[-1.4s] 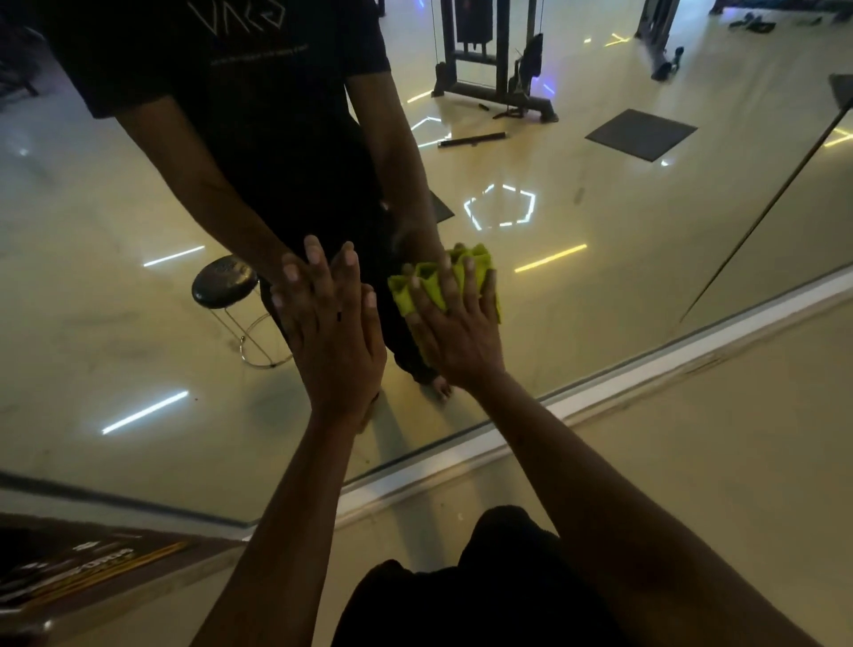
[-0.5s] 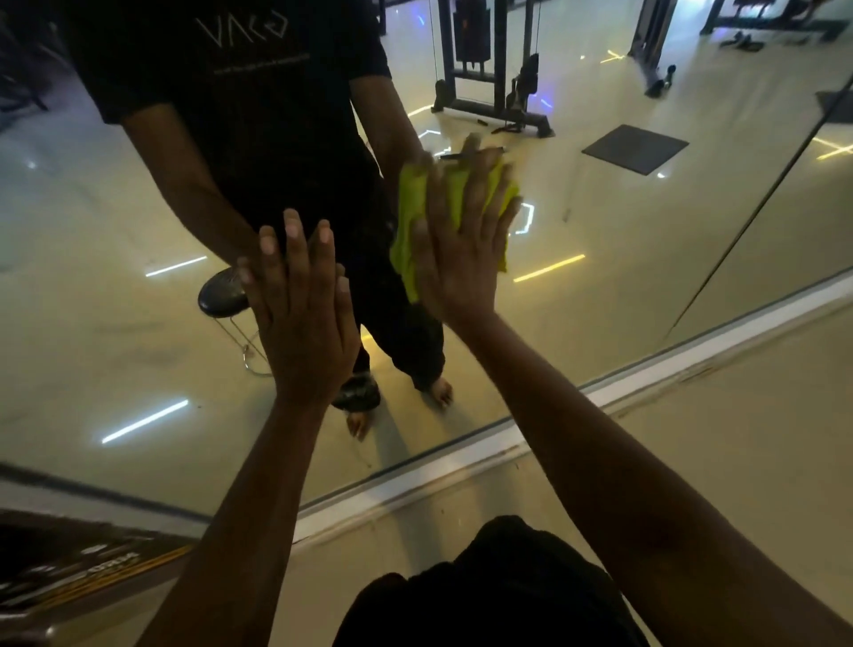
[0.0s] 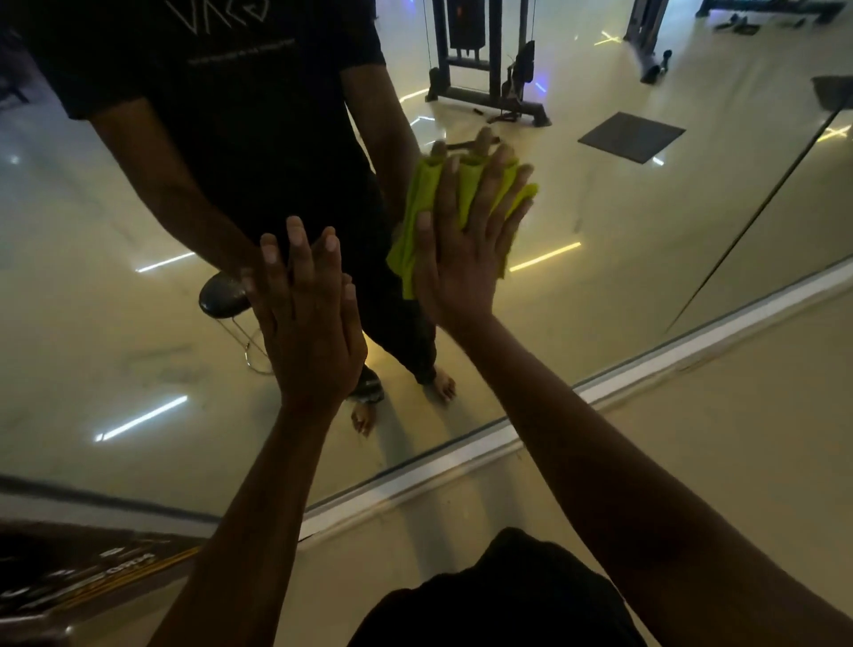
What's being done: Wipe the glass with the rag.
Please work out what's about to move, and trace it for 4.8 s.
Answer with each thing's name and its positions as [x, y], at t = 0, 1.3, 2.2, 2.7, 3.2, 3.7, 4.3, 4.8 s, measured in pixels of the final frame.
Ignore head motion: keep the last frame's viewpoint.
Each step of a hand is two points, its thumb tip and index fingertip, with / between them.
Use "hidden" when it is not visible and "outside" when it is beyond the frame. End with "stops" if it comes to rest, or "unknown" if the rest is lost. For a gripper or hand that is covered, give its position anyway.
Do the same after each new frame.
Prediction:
yellow-green rag: [458, 220] [433, 277] [384, 296] [341, 260] [301, 305] [242, 345] [155, 379] [192, 394]
left hand: [338, 282]/[305, 237] [349, 299]/[315, 259] [270, 322]/[223, 275] [234, 326]/[185, 280] [205, 342]/[146, 301] [127, 378]/[68, 333] [61, 406]/[22, 360] [70, 425]/[32, 382]
right hand: [427, 213]/[462, 160] [401, 273]/[435, 223] [349, 304]/[360, 245] [322, 260]/[352, 199] [261, 309]/[280, 252] [214, 357]/[204, 301] [123, 372]/[142, 320] [167, 420]/[161, 373]

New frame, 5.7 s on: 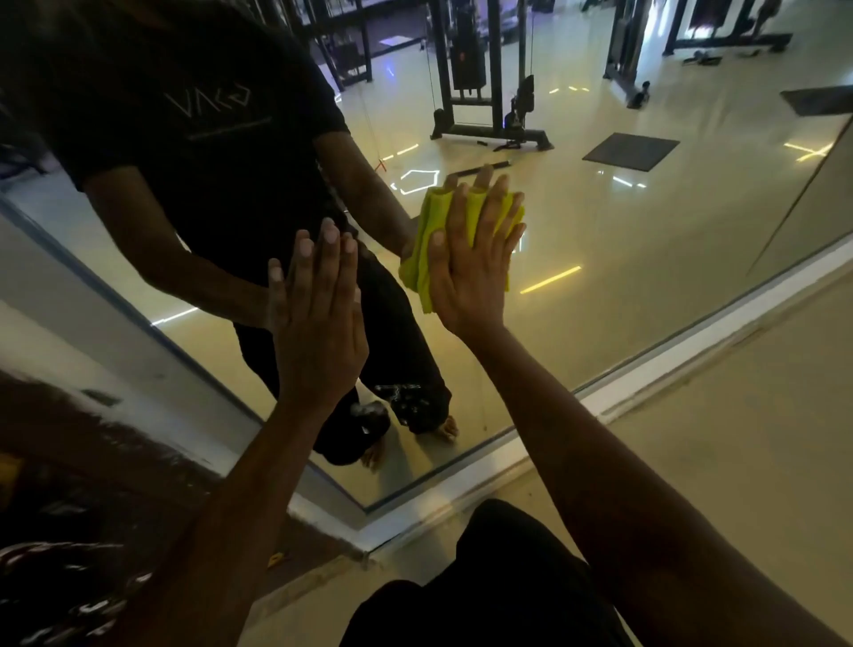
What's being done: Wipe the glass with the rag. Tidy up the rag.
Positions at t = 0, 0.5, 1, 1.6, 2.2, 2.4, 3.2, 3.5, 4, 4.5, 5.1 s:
yellow-green rag: [460, 243] [411, 243] [394, 269] [361, 218] [345, 311] [328, 235] [232, 229] [215, 270] [210, 292] [297, 388] [285, 375]
left hand: [350, 290]/[331, 239] [306, 275]/[280, 221] [301, 278]/[276, 223] [218, 277]/[182, 214] [228, 305]/[198, 251] [206, 304]/[168, 247] [120, 311]/[55, 254] [118, 329]/[55, 274] [141, 364]/[84, 320] [216, 421]/[176, 389] [213, 428]/[180, 389]
right hand: [440, 235]/[471, 187] [370, 249]/[383, 192] [359, 307]/[349, 256] [324, 220]/[353, 156] [307, 351]/[300, 301] [290, 239]/[315, 180] [175, 234]/[194, 162] [172, 283]/[159, 210] [157, 310]/[161, 246] [275, 416]/[257, 369] [265, 391]/[254, 356]

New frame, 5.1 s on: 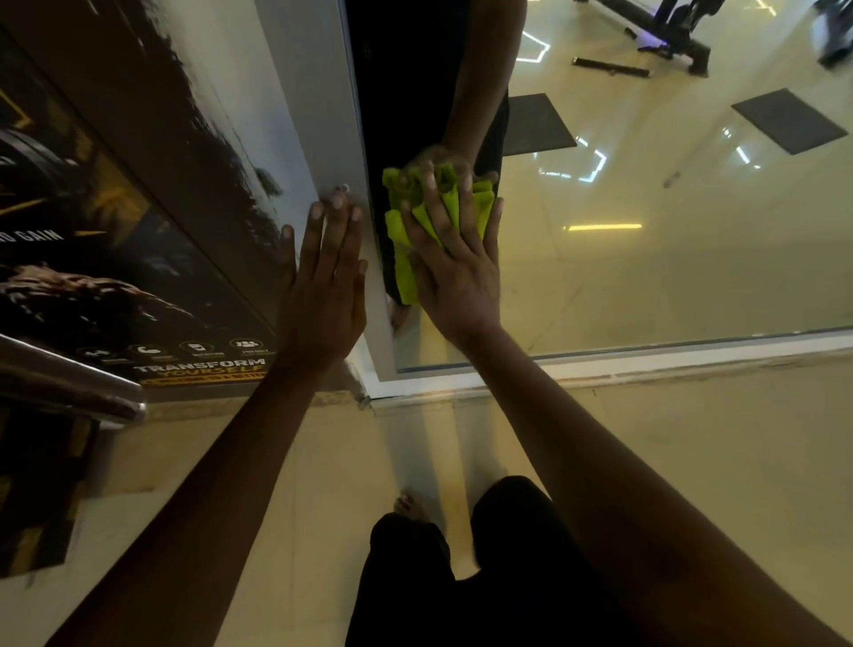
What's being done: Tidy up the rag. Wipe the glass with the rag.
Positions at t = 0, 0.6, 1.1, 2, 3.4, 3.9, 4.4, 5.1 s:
yellow-green rag: [440, 236] [504, 416] [600, 545] [573, 611] [531, 537] [576, 470] [500, 358] [457, 328]
left hand: [357, 259]/[345, 208] [490, 395]/[491, 395] [546, 533]/[517, 507] [554, 544]/[541, 495] [531, 486]/[501, 473] [517, 436]/[482, 372] [476, 343]/[450, 332] [467, 329]/[465, 311]
right hand: [417, 244]/[416, 204] [553, 332]/[518, 350] [646, 520]/[594, 491] [608, 524]/[552, 496] [558, 501]/[536, 456] [576, 413]/[550, 394] [531, 334]/[532, 325] [493, 317]/[510, 311]

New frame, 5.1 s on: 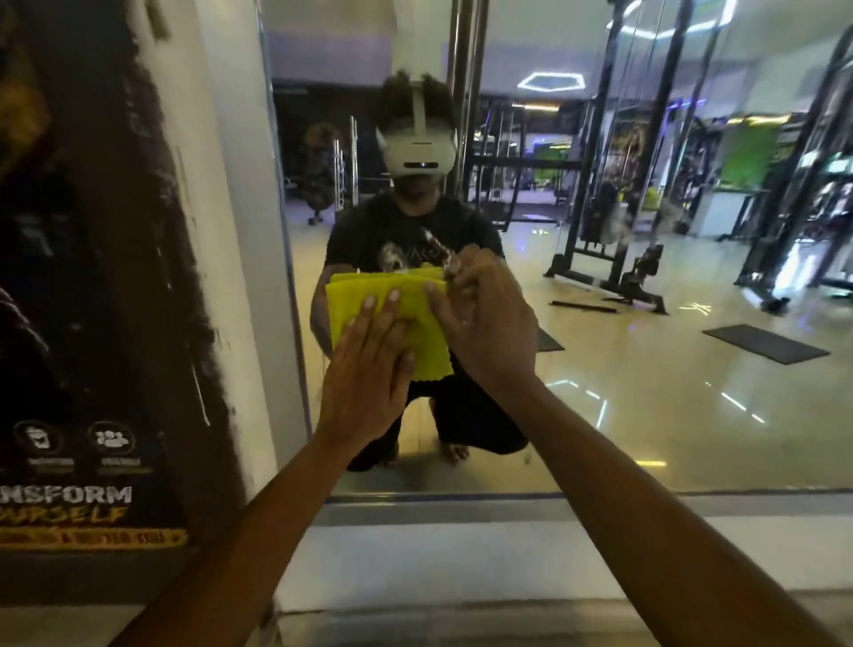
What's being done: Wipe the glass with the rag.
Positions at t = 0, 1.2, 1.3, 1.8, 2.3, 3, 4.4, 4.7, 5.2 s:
yellow-green rag: [389, 324] [403, 236] [435, 303] [439, 331] [410, 309] [410, 346] [388, 321] [398, 416] [391, 385]
left hand: [410, 351]/[403, 305] [444, 245]/[433, 185] [466, 330]/[476, 283] [456, 358]/[482, 322] [426, 333]/[448, 294] [433, 374]/[451, 332] [405, 340]/[416, 296] [414, 440]/[429, 403] [411, 407]/[420, 365]
right hand: [435, 283]/[461, 285] [513, 271]/[529, 219] [521, 275]/[537, 221] [528, 274]/[537, 224] [503, 292]/[516, 243] [482, 316]/[491, 266] [475, 321]/[488, 266] [454, 348]/[466, 299] [455, 352]/[465, 304]

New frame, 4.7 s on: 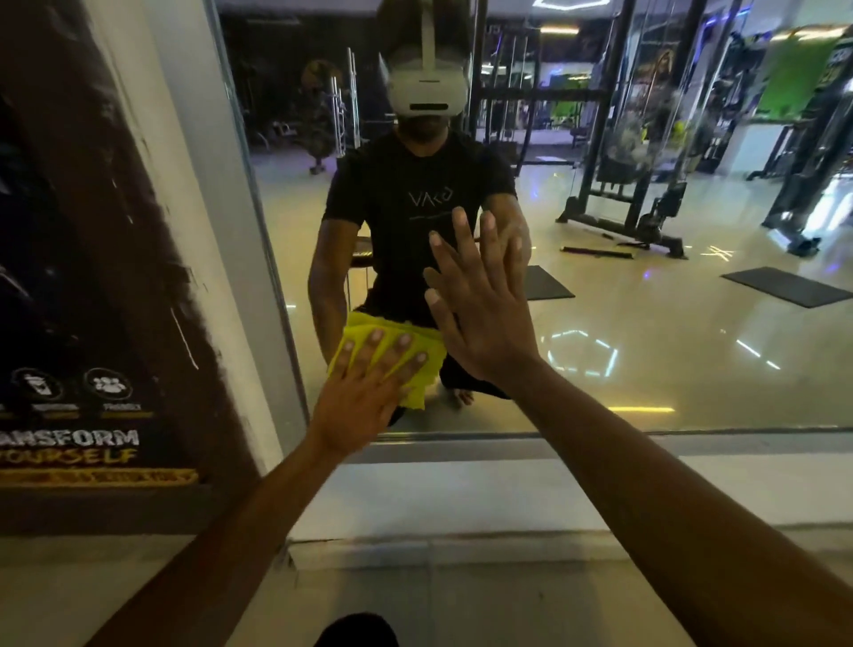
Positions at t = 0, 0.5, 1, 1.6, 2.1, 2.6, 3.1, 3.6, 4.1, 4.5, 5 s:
yellow-green rag: [386, 360] [376, 327] [351, 204] [356, 57] [383, 110] [385, 89] [352, 31] outside [401, 167] [412, 177] [462, 206]
left hand: [404, 384]/[418, 345] [399, 351]/[405, 305] [387, 220]/[389, 159] [408, 71]/outside [433, 128]/[437, 43] [431, 122]/[446, 38] [389, 56]/outside outside [434, 198]/[462, 136] [447, 208]/[471, 144] [479, 244]/[522, 191]
right hand: [440, 285]/[452, 230] [442, 290]/[452, 236] [447, 279]/[453, 223] [485, 173]/[520, 99] [475, 119]/[509, 28] [476, 128]/[505, 34] [481, 126]/[509, 34] [478, 127]/[512, 32] [494, 180]/[534, 104] [510, 204]/[531, 135] [531, 184]/[554, 117]

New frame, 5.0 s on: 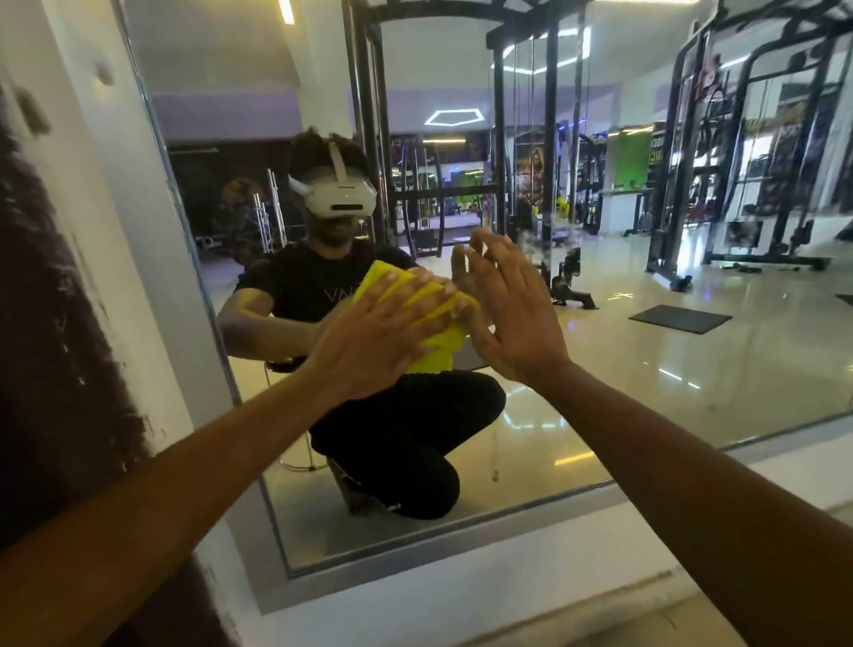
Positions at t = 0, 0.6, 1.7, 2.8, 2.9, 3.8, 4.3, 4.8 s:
yellow-green rag: [411, 317] [415, 117] [539, 126] [583, 294] [583, 263] [551, 292] [488, 231] [492, 279]
left hand: [431, 346]/[457, 299] [458, 117]/[451, 44] [568, 138]/[579, 86] [596, 318]/[619, 282] [593, 283]/[615, 244] [557, 307]/[581, 262] [511, 243]/[508, 188] [509, 284]/[504, 238]
right hand: [464, 295]/[470, 243] [524, 224]/[530, 168] [613, 163]/[617, 110] [640, 240]/[641, 195] [643, 240]/[641, 197] [631, 244]/[639, 197] [589, 260]/[589, 215] [572, 274]/[569, 228]

